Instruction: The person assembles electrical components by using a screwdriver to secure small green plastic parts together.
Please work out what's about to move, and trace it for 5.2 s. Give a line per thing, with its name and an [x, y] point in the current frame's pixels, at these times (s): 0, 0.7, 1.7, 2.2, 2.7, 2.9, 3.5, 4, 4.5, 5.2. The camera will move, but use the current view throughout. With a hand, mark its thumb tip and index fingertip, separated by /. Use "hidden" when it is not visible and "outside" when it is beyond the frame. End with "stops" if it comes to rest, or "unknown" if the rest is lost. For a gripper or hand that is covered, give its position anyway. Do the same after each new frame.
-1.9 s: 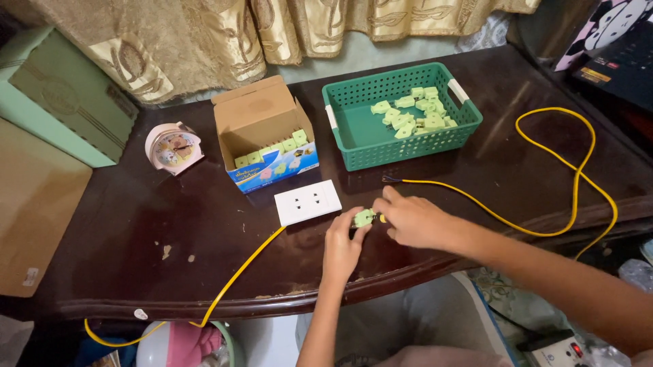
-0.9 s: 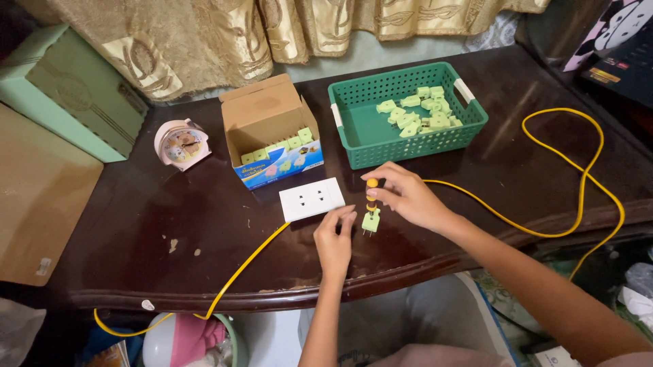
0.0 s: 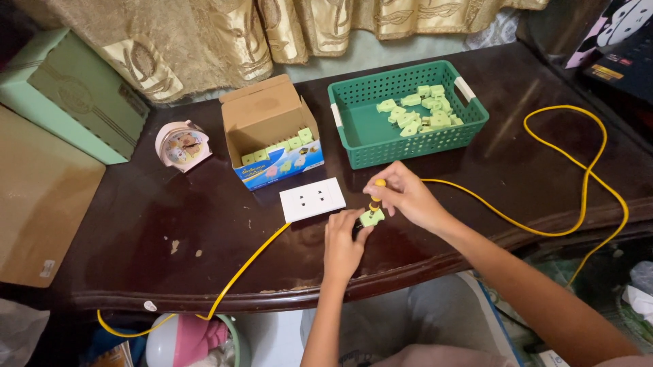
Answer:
left hand: [372, 229]/[365, 211] [375, 227]/[367, 213] [374, 227]/[367, 213] [377, 227]/[369, 211] [378, 226]/[369, 211] [378, 226]/[369, 212] [377, 227]/[368, 212] [377, 227]/[368, 212] [376, 227]/[368, 210] [374, 229]/[358, 195]
right hand: [371, 190]/[373, 181] [380, 178]/[366, 170] [378, 176]/[361, 178] [381, 175]/[366, 173] [382, 173]/[368, 176] [372, 190]/[379, 181] [375, 182]/[381, 180] [376, 183]/[379, 180] [374, 187]/[374, 185] [384, 182]/[380, 184]

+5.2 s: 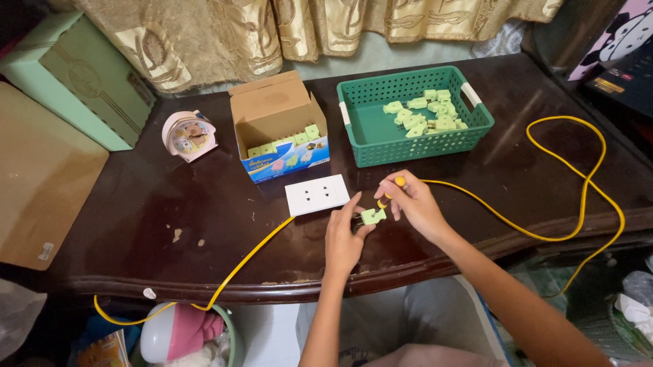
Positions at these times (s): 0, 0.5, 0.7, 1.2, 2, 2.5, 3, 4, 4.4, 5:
yellow and brown screwdriver: [387, 197] [389, 193] [393, 190] [394, 198] [390, 194] [388, 195] [387, 197] [393, 192] [383, 201] [375, 212]
light green plug body half: [373, 216] [373, 217] [375, 224] [374, 232] [369, 216] [367, 219] [367, 216] [362, 218] stops
light green plug cover half: [373, 215] [373, 216] [375, 223] [374, 231] [369, 213] [371, 233] stops
small metal plug prong: hidden hidden hidden hidden hidden hidden hidden [350, 217] [339, 195] [348, 201]
left hand: [374, 229]/[359, 195] [374, 228]/[357, 196] [376, 235]/[355, 198] [372, 244]/[358, 207] [367, 223]/[365, 211] [367, 229]/[361, 219] [380, 219]/[361, 200] [352, 215]/[344, 218] [334, 200]/[337, 199] [346, 207]/[343, 198]
right hand: [385, 183]/[382, 185] [391, 175]/[386, 178] [400, 169]/[394, 173] [405, 177]/[397, 183] [405, 184]/[398, 183] [405, 184]/[397, 183] [403, 185]/[395, 185] [386, 199]/[396, 189] [377, 201]/[376, 208] [366, 216]/[370, 210]

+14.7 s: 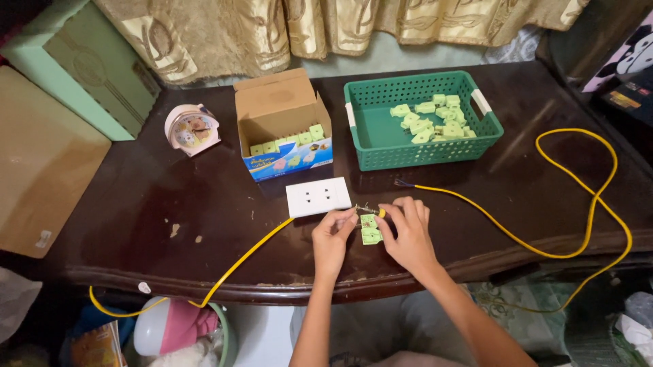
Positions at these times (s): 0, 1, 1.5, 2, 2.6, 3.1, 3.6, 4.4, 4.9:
small metal plug prong: [356, 208] [354, 208] [348, 210] [349, 219] hidden hidden hidden hidden hidden
small metal plug prong: [358, 226] [358, 226] [358, 226] [358, 226] [358, 222] [355, 202] [356, 205] stops
left hand: [357, 218]/[356, 211] [355, 218]/[354, 211] [345, 218]/[346, 212] [347, 223]/[345, 222] [358, 220]/[354, 224] [350, 211]/[351, 206] [355, 213]/[352, 205] [355, 218]/[353, 210] [356, 218]/[355, 211]

